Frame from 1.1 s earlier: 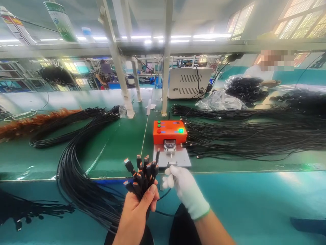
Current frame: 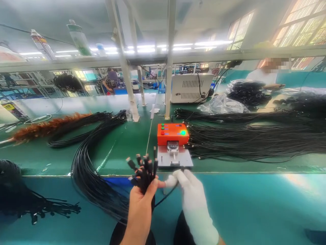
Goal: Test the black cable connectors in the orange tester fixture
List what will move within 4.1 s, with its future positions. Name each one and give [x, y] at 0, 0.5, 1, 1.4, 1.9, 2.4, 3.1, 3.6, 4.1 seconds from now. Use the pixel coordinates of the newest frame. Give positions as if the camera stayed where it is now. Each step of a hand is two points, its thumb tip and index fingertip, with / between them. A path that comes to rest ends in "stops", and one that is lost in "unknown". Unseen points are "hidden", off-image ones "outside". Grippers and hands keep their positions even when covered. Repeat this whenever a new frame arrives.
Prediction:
bundle of black cables: [145, 176] [145, 174] [146, 172] [153, 174] [144, 174] [148, 174] [152, 174] [141, 176] [147, 176]
left hand: [158, 179]/[159, 179] [159, 178]/[159, 179] [158, 176]/[159, 176] [165, 181]/[164, 183] [157, 177]/[158, 180] [159, 179]/[161, 184] [163, 181]/[164, 186] [155, 180]/[156, 180] [160, 181]/[160, 182]
right hand: [175, 171]/[172, 179] [173, 167]/[171, 175] [172, 166]/[171, 172] [177, 176]/[178, 171] [175, 169]/[173, 175] [172, 168]/[171, 172] [180, 176]/[181, 177] [178, 170]/[172, 176] [176, 167]/[171, 172]

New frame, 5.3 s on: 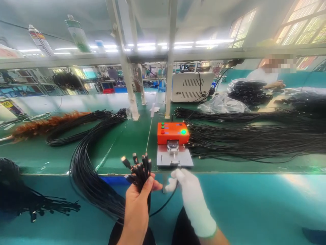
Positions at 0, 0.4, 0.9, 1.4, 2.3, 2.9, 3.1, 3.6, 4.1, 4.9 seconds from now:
bundle of black cables: [139, 174] [143, 173] [145, 174] [156, 178] [143, 175] [152, 177] [158, 182] [147, 177] [146, 176] [162, 179]
black cable: hidden hidden hidden [168, 173] [176, 178] [178, 188] hidden hidden hidden hidden
black cable: hidden hidden hidden hidden hidden hidden [171, 174] [178, 181] [177, 179] hidden
left hand: [155, 177]/[155, 177] [156, 178]/[156, 178] [158, 177]/[160, 182] [166, 184]/[167, 190] [156, 179]/[157, 180] [162, 181]/[162, 185] [167, 186]/[166, 191] [159, 181]/[160, 185] [157, 181]/[158, 182] [167, 188]/[167, 183]
right hand: [176, 169]/[171, 177] [175, 165]/[171, 173] [174, 165]/[171, 171] [171, 177]/[165, 176] [172, 166]/[171, 172] [175, 179]/[175, 179] [172, 175]/[166, 173] [174, 168]/[174, 176] [173, 165]/[171, 171] [174, 171]/[168, 172]

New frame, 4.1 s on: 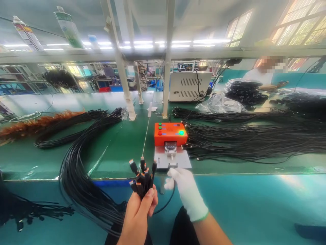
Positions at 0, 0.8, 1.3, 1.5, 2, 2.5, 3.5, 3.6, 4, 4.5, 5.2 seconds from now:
bundle of black cables: [143, 181] [159, 184] [142, 179] [142, 180] [152, 179] [151, 179] [143, 176] [144, 175] [155, 178] [144, 175] [144, 175]
black cable: hidden [171, 175] [175, 184] [174, 183] [173, 185] hidden hidden hidden hidden hidden hidden
black cable: hidden hidden hidden hidden hidden hidden hidden hidden [166, 173] [176, 183] [174, 181]
left hand: [154, 187]/[155, 187] [164, 194]/[165, 188] [152, 184]/[154, 186] [154, 185]/[154, 183] [161, 187]/[160, 183] [159, 186]/[158, 181] [153, 183]/[154, 181] [155, 183]/[154, 181] [164, 189]/[163, 186] [153, 183]/[152, 182] [150, 183]/[154, 183]
right hand: [170, 168]/[169, 174] [172, 176]/[166, 177] [173, 171]/[169, 176] [173, 169]/[169, 175] [171, 176]/[168, 183] [171, 178]/[166, 184] [172, 167]/[170, 179] [172, 168]/[170, 179] [174, 180]/[169, 174] [173, 170]/[172, 181] [172, 168]/[169, 177]

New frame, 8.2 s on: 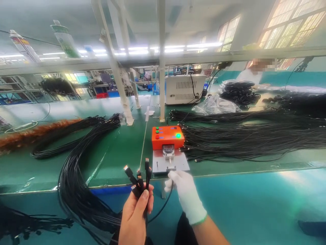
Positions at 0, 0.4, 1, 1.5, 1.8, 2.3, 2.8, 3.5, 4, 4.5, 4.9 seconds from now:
bundle of black cables: [140, 184] [145, 184] [144, 186] [140, 182] [141, 183] [145, 183] [158, 188] [141, 183] [149, 182] [154, 189] [138, 183]
black cable: hidden hidden hidden hidden hidden hidden [175, 177] [173, 186] [172, 188] hidden hidden
black cable: hidden hidden hidden hidden hidden hidden hidden hidden hidden [169, 183] [174, 187]
left hand: [148, 188]/[149, 184] [155, 191]/[156, 189] [154, 190]/[155, 189] [148, 187]/[150, 186] [149, 188]/[152, 186] [152, 188]/[154, 186] [160, 193]/[163, 194] [148, 188]/[151, 190] [153, 188]/[157, 190] [158, 191]/[162, 194] [146, 189]/[152, 189]
right hand: [171, 171]/[169, 180] [169, 177]/[168, 185] [173, 175]/[167, 181] [171, 173]/[168, 179] [170, 171]/[167, 177] [169, 176]/[166, 183] [173, 176]/[167, 178] [171, 171]/[167, 179] [169, 177]/[166, 185] [165, 184]/[159, 184] [172, 173]/[168, 181]

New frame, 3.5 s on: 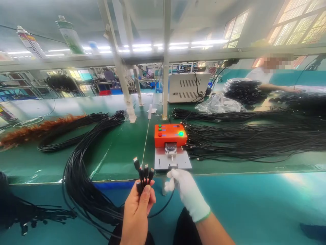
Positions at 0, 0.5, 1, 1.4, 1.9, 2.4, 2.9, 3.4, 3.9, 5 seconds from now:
bundle of black cables: [144, 178] [151, 178] [156, 185] [141, 178] [142, 179] [152, 178] [139, 178] [142, 179] [143, 178] [144, 186]
black cable: hidden hidden [171, 180] [176, 184] [174, 182] [175, 186] hidden hidden hidden hidden
left hand: [150, 184]/[153, 186] [156, 184]/[159, 186] [160, 187]/[164, 190] [149, 184]/[154, 185] [149, 183]/[152, 180] [156, 185]/[161, 186] [148, 184]/[154, 184] [150, 185]/[156, 184] [150, 184]/[156, 184] [150, 184]/[154, 189]
right hand: [173, 169]/[169, 176] [171, 174]/[168, 182] [167, 180]/[161, 180] [174, 170]/[170, 178] [173, 168]/[168, 176] [172, 179]/[170, 182] [174, 174]/[170, 182] [171, 169]/[169, 176] [170, 169]/[168, 174] [174, 173]/[171, 179]

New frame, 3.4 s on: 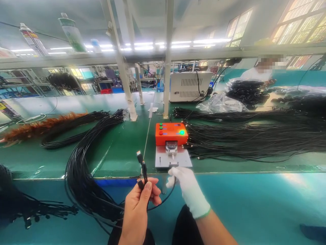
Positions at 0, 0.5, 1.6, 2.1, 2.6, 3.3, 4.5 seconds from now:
bundle of black cables: [143, 176] [144, 175] [145, 183] [142, 182] [143, 182] [142, 187] [158, 182]
left hand: [151, 182]/[156, 182] [151, 181]/[157, 181] [151, 181]/[155, 186] [146, 180]/[151, 182] [147, 180]/[152, 182] [153, 184]/[159, 187] [159, 188]/[161, 181]
right hand: [172, 167]/[169, 174] [171, 167]/[169, 172] [175, 170]/[172, 177] [174, 167]/[169, 173] [174, 165]/[169, 172] [173, 172]/[171, 180] [170, 177]/[172, 186]

